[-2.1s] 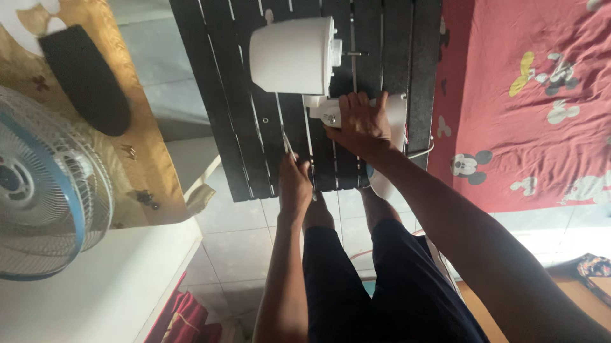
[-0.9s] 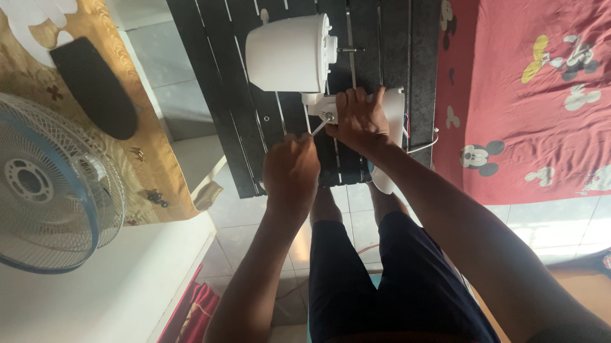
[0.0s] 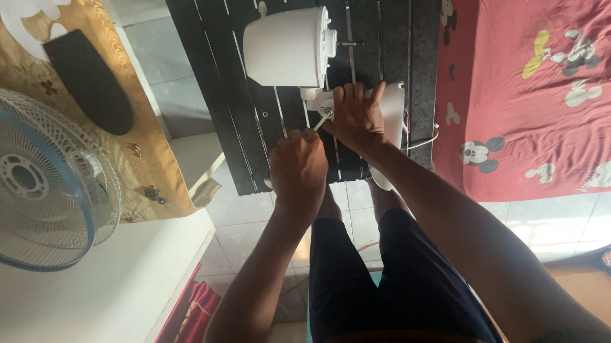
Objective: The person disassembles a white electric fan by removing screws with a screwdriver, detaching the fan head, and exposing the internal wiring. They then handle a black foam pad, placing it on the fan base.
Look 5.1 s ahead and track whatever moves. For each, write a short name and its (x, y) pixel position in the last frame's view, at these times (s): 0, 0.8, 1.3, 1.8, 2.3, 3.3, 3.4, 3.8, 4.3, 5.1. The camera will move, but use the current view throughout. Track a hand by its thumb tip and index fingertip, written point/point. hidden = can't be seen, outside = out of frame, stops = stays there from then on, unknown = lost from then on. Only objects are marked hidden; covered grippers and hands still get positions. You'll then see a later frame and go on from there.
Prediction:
red and black handled screwdriver: (304, 140) (306, 136) (296, 142) (290, 140) (294, 138) (313, 122) hidden hidden hidden (327, 131)
left hand: (309, 146)/(306, 149) (310, 145)/(301, 136) (302, 169)/(285, 145) (285, 181)/(272, 147) (291, 156)/(284, 137) (323, 130)/(311, 123) (327, 121)/(331, 100) (326, 139)/(325, 131) (331, 144)/(332, 135) (328, 151)/(328, 149)
right hand: (323, 122)/(345, 97) (325, 119)/(344, 97) (324, 119)/(343, 98) (324, 119)/(343, 98) (326, 119)/(344, 96) (326, 121)/(343, 94) (327, 119)/(344, 92) (334, 112)/(344, 96) (333, 112)/(343, 95) (323, 117)/(345, 94)

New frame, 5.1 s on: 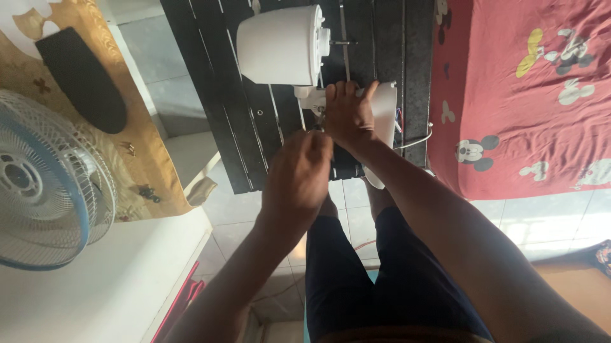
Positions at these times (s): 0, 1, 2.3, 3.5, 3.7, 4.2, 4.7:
red and black handled screwdriver: (318, 130) (316, 118) hidden (331, 142) (325, 128) (324, 127) hidden
left hand: (320, 149)/(320, 148) (320, 151)/(323, 141) (328, 142)/(329, 132) (337, 156)/(336, 132) (332, 141)/(314, 120) (330, 148)/(306, 127) (339, 146)/(343, 131)
right hand: (316, 115)/(338, 92) (329, 109)/(341, 90) (330, 104)/(338, 88) (324, 116)/(343, 90) (330, 126)/(342, 92) (330, 122)/(342, 96) (329, 107)/(340, 93)

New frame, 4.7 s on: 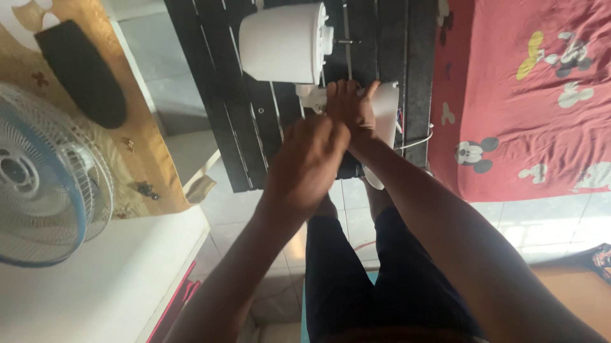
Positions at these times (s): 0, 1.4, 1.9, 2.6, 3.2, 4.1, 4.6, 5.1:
red and black handled screwdriver: hidden hidden (324, 119) (332, 120) (338, 120) (325, 115) (318, 112) (316, 114)
left hand: (336, 142)/(341, 126) (331, 141)/(337, 123) (353, 139)/(349, 90) (335, 138)/(333, 126) (340, 132)/(324, 80) (341, 140)/(327, 127) (335, 146)/(336, 134) (339, 146)/(337, 138)

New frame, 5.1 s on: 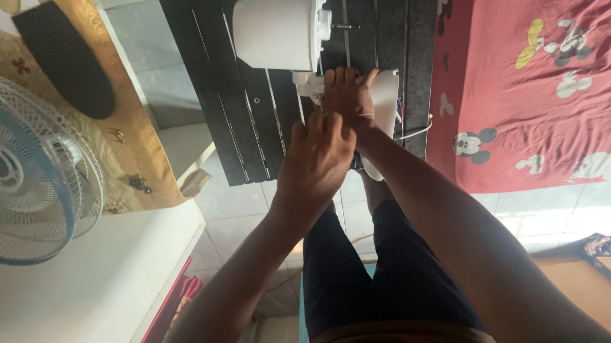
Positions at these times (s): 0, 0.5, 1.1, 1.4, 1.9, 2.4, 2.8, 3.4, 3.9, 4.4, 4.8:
white fan body with motor head: (303, 65) (303, 64) (306, 61) (311, 64) (337, 53) (354, 51) (354, 58) (355, 80) stops
red and black handled screwdriver: (319, 109) (298, 120) (276, 131) (281, 131) (292, 129) (287, 124) stops
small metal nut: (257, 100) (257, 100) (257, 100) (257, 100) (257, 100) (275, 102) (293, 104) (328, 108) (328, 114) stops
left hand: (338, 142)/(337, 135) (329, 139)/(335, 113) (267, 171)/(262, 156) (285, 153)/(273, 143) (294, 148)/(274, 136) (274, 105)/(271, 95) (272, 103)/(273, 100) (347, 112)/(342, 104) (347, 121)/(343, 113) (344, 120)/(339, 112) (350, 131)/(342, 117)
right hand: (321, 103)/(339, 82) (327, 94)/(339, 77) (318, 106)/(339, 79) (316, 106)/(335, 78) (338, 95)/(359, 70) (358, 83)/(376, 92) (372, 85)/(358, 98) (381, 106)/(355, 109) (377, 110)/(351, 111) (380, 112)/(353, 113) (381, 113)/(356, 114)

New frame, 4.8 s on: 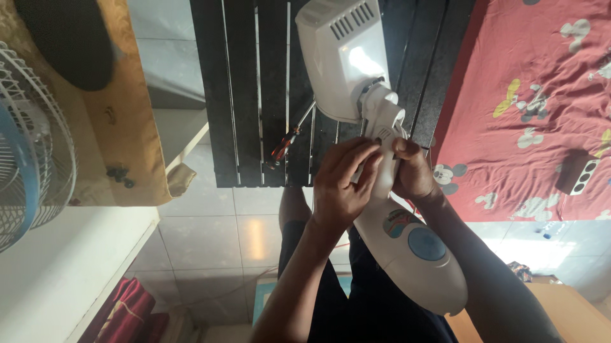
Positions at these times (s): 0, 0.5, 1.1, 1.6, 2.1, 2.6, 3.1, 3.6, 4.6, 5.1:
white fan body with motor head: (379, 106) (370, 106) (352, 96) (345, 98) (337, 106) (339, 106) (336, 106) (332, 103) (325, 108) (325, 108)
red and black handled screwdriver: (293, 133) (293, 133) (293, 133) (293, 133) (293, 133) (293, 133) (299, 132) (311, 180) (329, 181) (327, 177)
left hand: (379, 157)/(375, 142) (368, 163)/(361, 145) (358, 123)/(355, 136) (346, 126)/(348, 138) (329, 132)/(334, 135) (335, 132)/(335, 139) (296, 154)/(282, 134) (306, 209)/(294, 183) (332, 201)/(316, 182) (327, 191)/(318, 177)
right hand: (402, 142)/(370, 136) (370, 158)/(366, 150) (348, 137)/(377, 121) (345, 148)/(366, 121) (342, 126)/(345, 128) (341, 127)/(340, 129) (339, 128)/(336, 128) (341, 144)/(333, 124) (328, 145)/(324, 126) (325, 145)/(324, 128)

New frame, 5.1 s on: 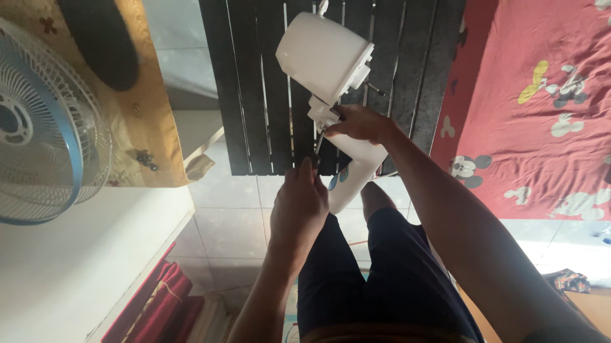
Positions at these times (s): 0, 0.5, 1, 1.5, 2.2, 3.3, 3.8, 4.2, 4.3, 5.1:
red and black handled screwdriver: (315, 160) (314, 158) (313, 155) (312, 158) (308, 156) (312, 150) (310, 147) (307, 153) (311, 151) (317, 144)
left hand: (319, 174)/(311, 163) (312, 161)/(301, 162) (309, 162)/(303, 163) (311, 162)/(302, 157) (302, 161)/(303, 163) (313, 164)/(312, 165) (308, 158)/(304, 158) (311, 162)/(305, 160) (309, 166)/(307, 168) (323, 170)/(314, 152)

